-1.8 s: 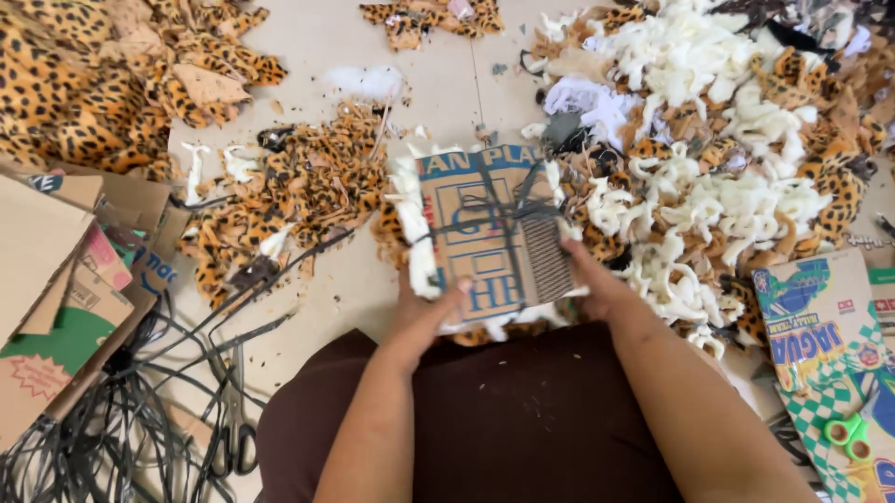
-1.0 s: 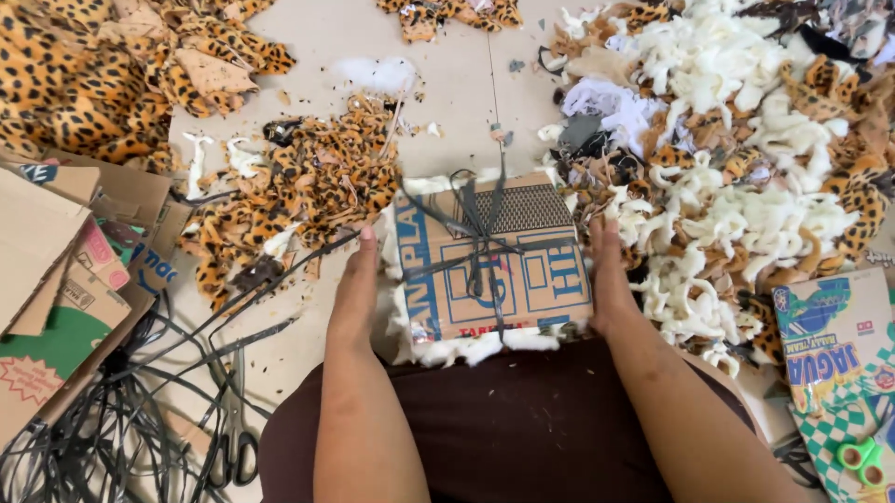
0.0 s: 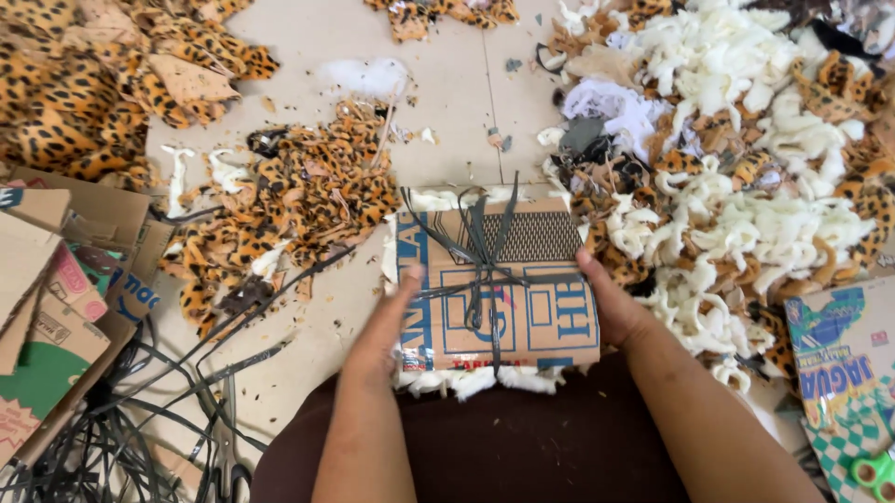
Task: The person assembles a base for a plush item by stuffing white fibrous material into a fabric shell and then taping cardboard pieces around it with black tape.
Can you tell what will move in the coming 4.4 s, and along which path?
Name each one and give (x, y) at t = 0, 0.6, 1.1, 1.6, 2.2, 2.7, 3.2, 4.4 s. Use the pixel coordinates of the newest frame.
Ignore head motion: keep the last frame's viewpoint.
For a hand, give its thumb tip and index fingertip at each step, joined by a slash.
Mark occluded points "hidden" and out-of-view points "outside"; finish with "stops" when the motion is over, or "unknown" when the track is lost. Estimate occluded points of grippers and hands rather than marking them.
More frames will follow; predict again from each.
tied cardboard bundle with white stuffing: (495, 286) (491, 275) (497, 269) (479, 181) (445, 36) (447, 53) stops
left hand: (411, 257)/(385, 262) (324, 289)/(319, 292) (456, 286)/(396, 278) (381, 232)/(384, 226) (426, 243)/(416, 232) (411, 267)/(387, 257) (580, 389)/(562, 366) (838, 470)/(852, 441)
right hand: (576, 243)/(540, 271) (578, 282)/(621, 263) (549, 316)/(608, 293) (505, 221)/(567, 234) (468, 52)/(519, 72) (513, 320)/(504, 284) (796, 441)/(786, 423) (868, 496)/outside

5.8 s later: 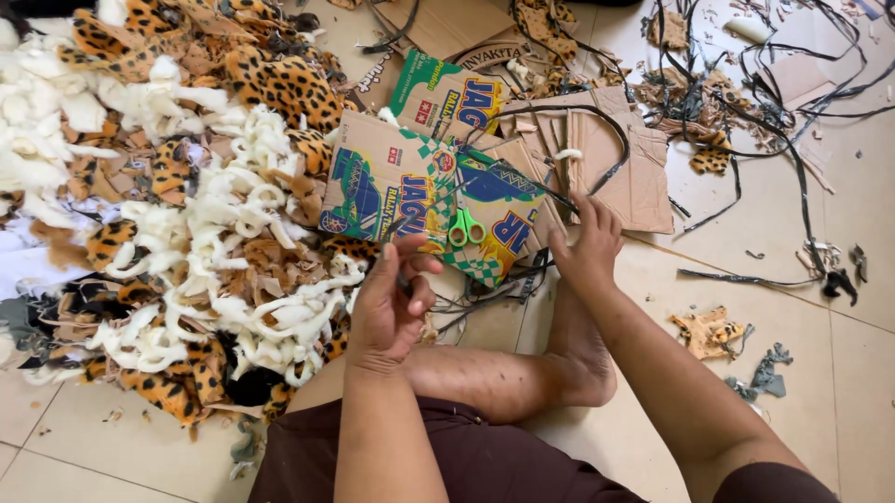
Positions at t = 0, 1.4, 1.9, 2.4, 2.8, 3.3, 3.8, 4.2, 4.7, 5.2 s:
long black plastic strap: hidden outside outside outside outside outside outside outside (185, 468) outside
long black plastic strap: hidden hidden hidden hidden hidden hidden hidden (488, 174) (525, 143) outside
right hand: (553, 229)/(570, 194) (533, 230)/(526, 221) outside (128, 335)/(170, 308) (189, 298)/(182, 283) (149, 369)/(157, 361) (147, 297)/(150, 293) (348, 165)/(337, 162) (487, 193)/(486, 192) outside

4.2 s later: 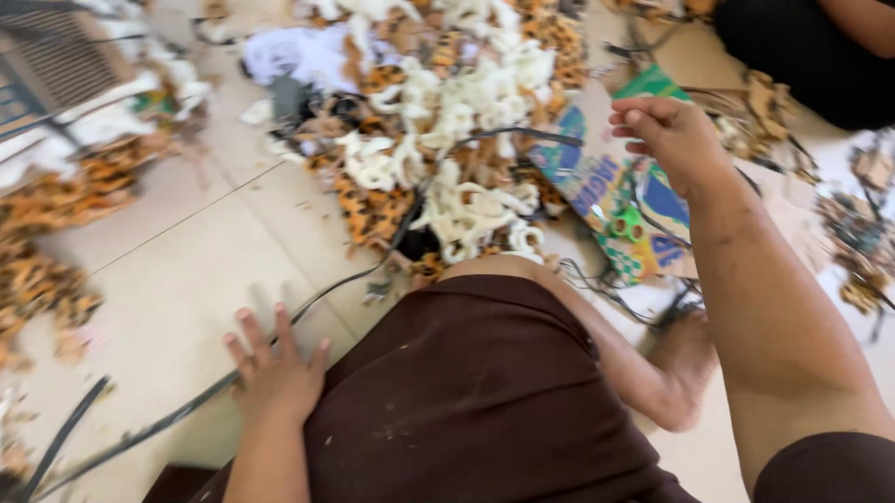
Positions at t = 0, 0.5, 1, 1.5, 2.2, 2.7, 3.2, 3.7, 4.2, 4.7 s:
long black plastic strap: (315, 300) (330, 287) (306, 300) stops
long black plastic strap: (748, 179) (757, 180) (405, 357) (330, 417) (236, 342) (246, 315) (243, 289) (124, 311) (168, 244) (197, 269)
left hand: (326, 342)/(277, 311) (318, 334)/(296, 309) (346, 365)/(365, 350) (292, 396)/(385, 390) (161, 265)/(144, 280) (257, 369)/(245, 379) (292, 351)/(255, 335) (302, 350)/(247, 325) (283, 333)/(234, 311) (325, 342)/(314, 324)
right hand: (628, 119)/(613, 114) (680, 209)/(675, 208) (436, 376)/(407, 375) (418, 398)/(390, 385) (413, 372)/(381, 334) (328, 356)/(324, 355) (314, 385)/(314, 374) (176, 306)/(165, 284) (57, 100)/(64, 59) (341, 329)/(351, 317)

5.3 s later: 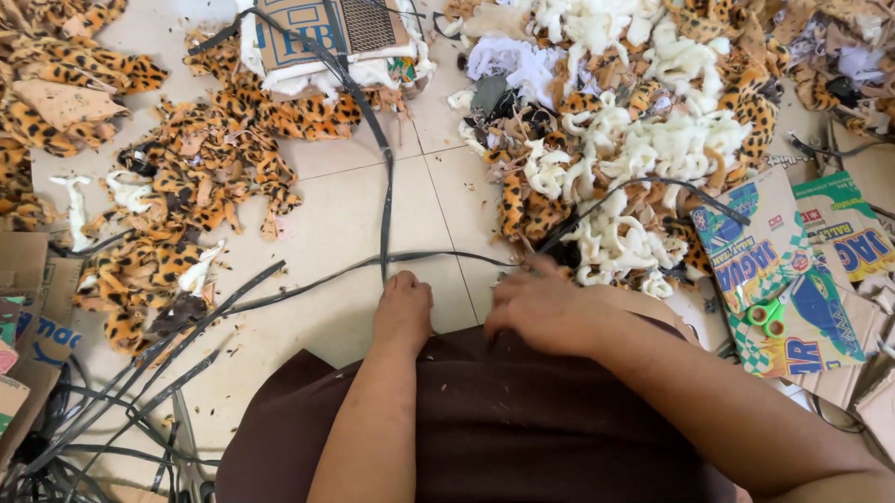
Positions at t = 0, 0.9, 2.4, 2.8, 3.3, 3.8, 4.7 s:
long black plastic strap: (386, 210) (413, 219) (576, 257) stops
green-handled scissors: (768, 314) (768, 314) (804, 363) (754, 393) stops
cardboard square printed JAGUA: (755, 238) (755, 238) (763, 234) (754, 241) (774, 234) (763, 237) (763, 246)
cardboard square printed AR with plain back: (804, 321) (804, 321) (804, 321) (804, 321) (878, 312) (847, 340) (820, 255)
left hand: (421, 308)/(424, 308) (437, 354)/(423, 311) (745, 283)/(741, 269) (734, 255)/(725, 232) (732, 267)/(723, 240) (754, 292)/(737, 264) (751, 242)/(759, 228)
right hand: (515, 320)/(497, 335) (476, 308)/(468, 308) (768, 365)/(837, 355) (807, 375)/(838, 392) (891, 337)/(894, 351) (859, 386)/(835, 389) (850, 337)/(886, 308)

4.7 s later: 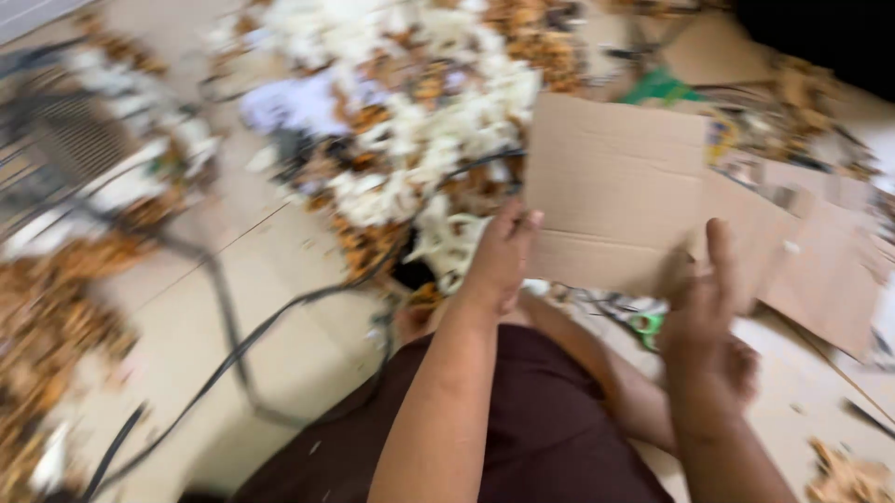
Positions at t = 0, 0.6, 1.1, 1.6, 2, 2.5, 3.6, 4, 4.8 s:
long black plastic strap: (228, 321) (226, 357) (207, 241) stops
cardboard square printed AR with plain back: (615, 196) (272, 266) (265, 328) (243, 344) stops
left hand: (543, 213)/(550, 192) (258, 405)/(242, 397) (342, 397)/(303, 399) (319, 383)/(309, 392) (285, 386)/(273, 349) (331, 410)/(272, 352) (376, 368)/(361, 349) (367, 321)/(367, 316) (392, 312)/(388, 347)
right hand: (670, 266)/(687, 226) (333, 269)/(322, 241) (307, 311)/(305, 280) (303, 347)/(288, 321) (327, 312)/(324, 301) (426, 275)/(438, 276) (422, 296)/(436, 289) (440, 254)/(442, 248) (437, 258)/(435, 270)

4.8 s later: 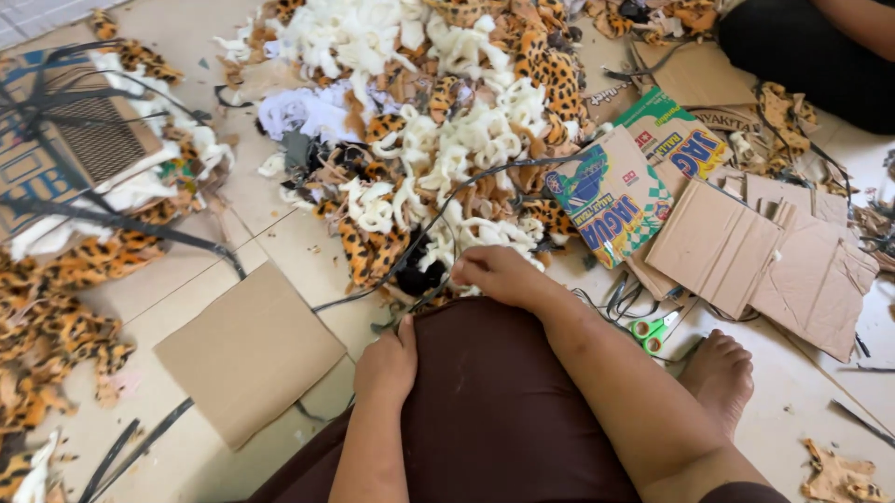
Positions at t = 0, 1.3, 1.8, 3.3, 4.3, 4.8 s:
large leopard-print fabric scrap: hidden (489, 93) (465, 151) (291, 284) (112, 387) (189, 361)
small leopard-print fabric scrap: hidden hidden hidden hidden (10, 377) outside
left hand: (412, 319)/(404, 355) (438, 198)/(436, 187) (434, 171)/(432, 177) (284, 289)/(297, 284) (92, 380)/(103, 382) (162, 377)/(180, 364)
right hand: (456, 265)/(452, 277) (505, 131)/(496, 91) (503, 166)/(500, 129) (324, 250)/(320, 246) (260, 306)/(258, 296) (248, 290)/(237, 285)

